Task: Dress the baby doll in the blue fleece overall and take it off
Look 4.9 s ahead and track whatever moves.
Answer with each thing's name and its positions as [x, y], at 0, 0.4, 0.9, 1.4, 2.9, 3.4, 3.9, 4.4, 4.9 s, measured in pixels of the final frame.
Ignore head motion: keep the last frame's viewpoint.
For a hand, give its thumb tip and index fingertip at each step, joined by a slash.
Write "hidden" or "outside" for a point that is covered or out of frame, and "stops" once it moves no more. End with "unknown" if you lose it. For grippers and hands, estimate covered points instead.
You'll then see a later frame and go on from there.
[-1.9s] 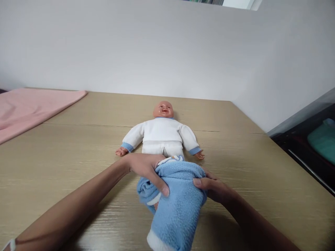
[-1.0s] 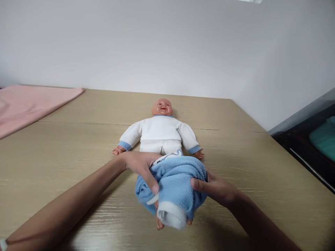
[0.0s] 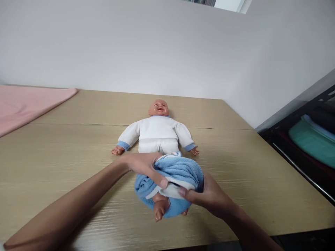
blue fleece overall: [172, 178] [177, 184] [178, 195] [178, 206] [177, 198] [178, 195] [175, 187] [177, 183] [167, 181]
left hand: [168, 188]/[173, 180] [175, 189]/[172, 181] [175, 196]/[176, 184] [171, 196]/[168, 182] [175, 190]/[178, 169] [178, 198]/[179, 172] [174, 189]/[174, 182] [181, 195]/[178, 176] [145, 186]/[142, 176]
right hand: [177, 192]/[171, 174] [184, 177]/[179, 176] [184, 202]/[183, 191] [192, 216]/[190, 204] [180, 210]/[190, 186] [181, 205]/[190, 188] [190, 192]/[189, 183] [190, 194]/[184, 171] [186, 168]/[187, 168]

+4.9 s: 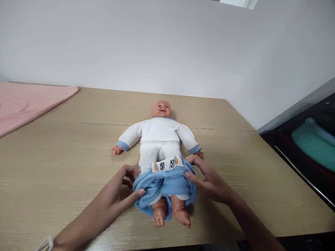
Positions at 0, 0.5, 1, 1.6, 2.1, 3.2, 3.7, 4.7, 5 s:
blue fleece overall: [166, 183] [167, 180] [163, 169] [163, 162] [162, 157] [164, 162] [162, 159] stops
baby doll: [160, 140] [160, 140] [160, 140] [160, 140] [160, 140] [163, 147] [161, 145] stops
left hand: [145, 187]/[142, 176] [139, 176]/[143, 170] [145, 156]/[144, 154] [144, 147]/[142, 148] [148, 137]/[145, 138] [143, 145]/[141, 147] [144, 139]/[142, 145] [140, 143]/[141, 144] [141, 139]/[143, 139]
right hand: [186, 170]/[186, 170] [179, 166]/[180, 164] [174, 160]/[177, 157] [175, 148]/[176, 148] [172, 142]/[174, 142] [179, 146]/[180, 148] [175, 139]/[177, 144] [180, 139]/[178, 139] [179, 137]/[175, 134]

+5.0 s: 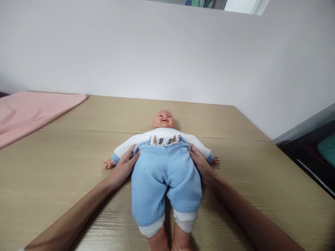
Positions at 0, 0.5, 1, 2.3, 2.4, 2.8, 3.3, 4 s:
blue fleece overall: [166, 172] [164, 174] [164, 171] [165, 169] [164, 169] [164, 169] [162, 169] [160, 165]
left hand: [144, 150]/[146, 148] [144, 145]/[143, 151] [147, 142]/[146, 146] [142, 144]/[143, 148] [141, 143]/[142, 149] [139, 140]/[140, 145] [136, 140]/[136, 143] [139, 156]/[141, 153]
right hand: [185, 148]/[180, 144] [183, 149]/[184, 152] [177, 145]/[181, 149] [184, 144]/[183, 143] [185, 144]/[185, 145] [186, 143]/[188, 137] [134, 134]/[127, 132] [138, 131]/[128, 129]

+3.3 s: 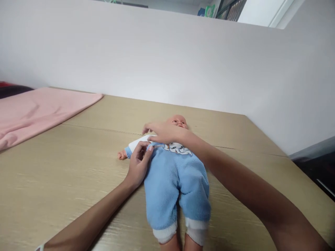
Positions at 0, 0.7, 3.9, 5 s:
left hand: [153, 145]/[152, 148] [155, 161]/[157, 159] [166, 129]/[162, 132] [160, 139]/[145, 140]
right hand: [149, 138]/[143, 136] [153, 135]/[145, 133] [175, 135]/[182, 136] [187, 142]/[190, 142]

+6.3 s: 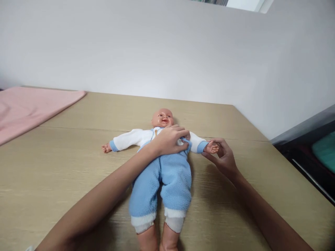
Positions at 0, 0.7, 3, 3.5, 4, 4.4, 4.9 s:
left hand: [187, 144]/[187, 141] [186, 143]/[185, 141] [178, 130]/[178, 130] [179, 128]/[179, 129] [178, 131]/[178, 130] [172, 130]/[175, 130] [159, 135]/[161, 134]
right hand: [202, 153]/[209, 144] [181, 148]/[189, 144] unknown

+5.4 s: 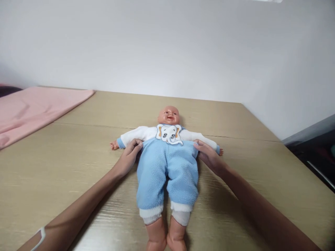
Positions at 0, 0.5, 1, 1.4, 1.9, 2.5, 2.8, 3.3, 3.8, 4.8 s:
blue fleece overall: [168, 163] [168, 164] [168, 163] [168, 164] [166, 163] [167, 161] [166, 163] [166, 163] [170, 174] [164, 163]
left hand: [143, 142]/[141, 148] [146, 143]/[146, 144] [159, 234]/[149, 197] [141, 230]/[145, 205] [142, 231]/[135, 200] [166, 205]/[167, 193] [179, 209]/[173, 193] [183, 218]/[170, 208] [196, 161]/[184, 154] [193, 138]/[193, 128]
right hand: [192, 142]/[194, 149] [189, 143]/[190, 145] [177, 240]/[183, 204] [190, 235]/[193, 210] [188, 233]/[186, 210] [175, 233]/[193, 200] [183, 229]/[191, 202] [192, 232]/[193, 207] [183, 232]/[188, 207] [182, 234]/[186, 208]

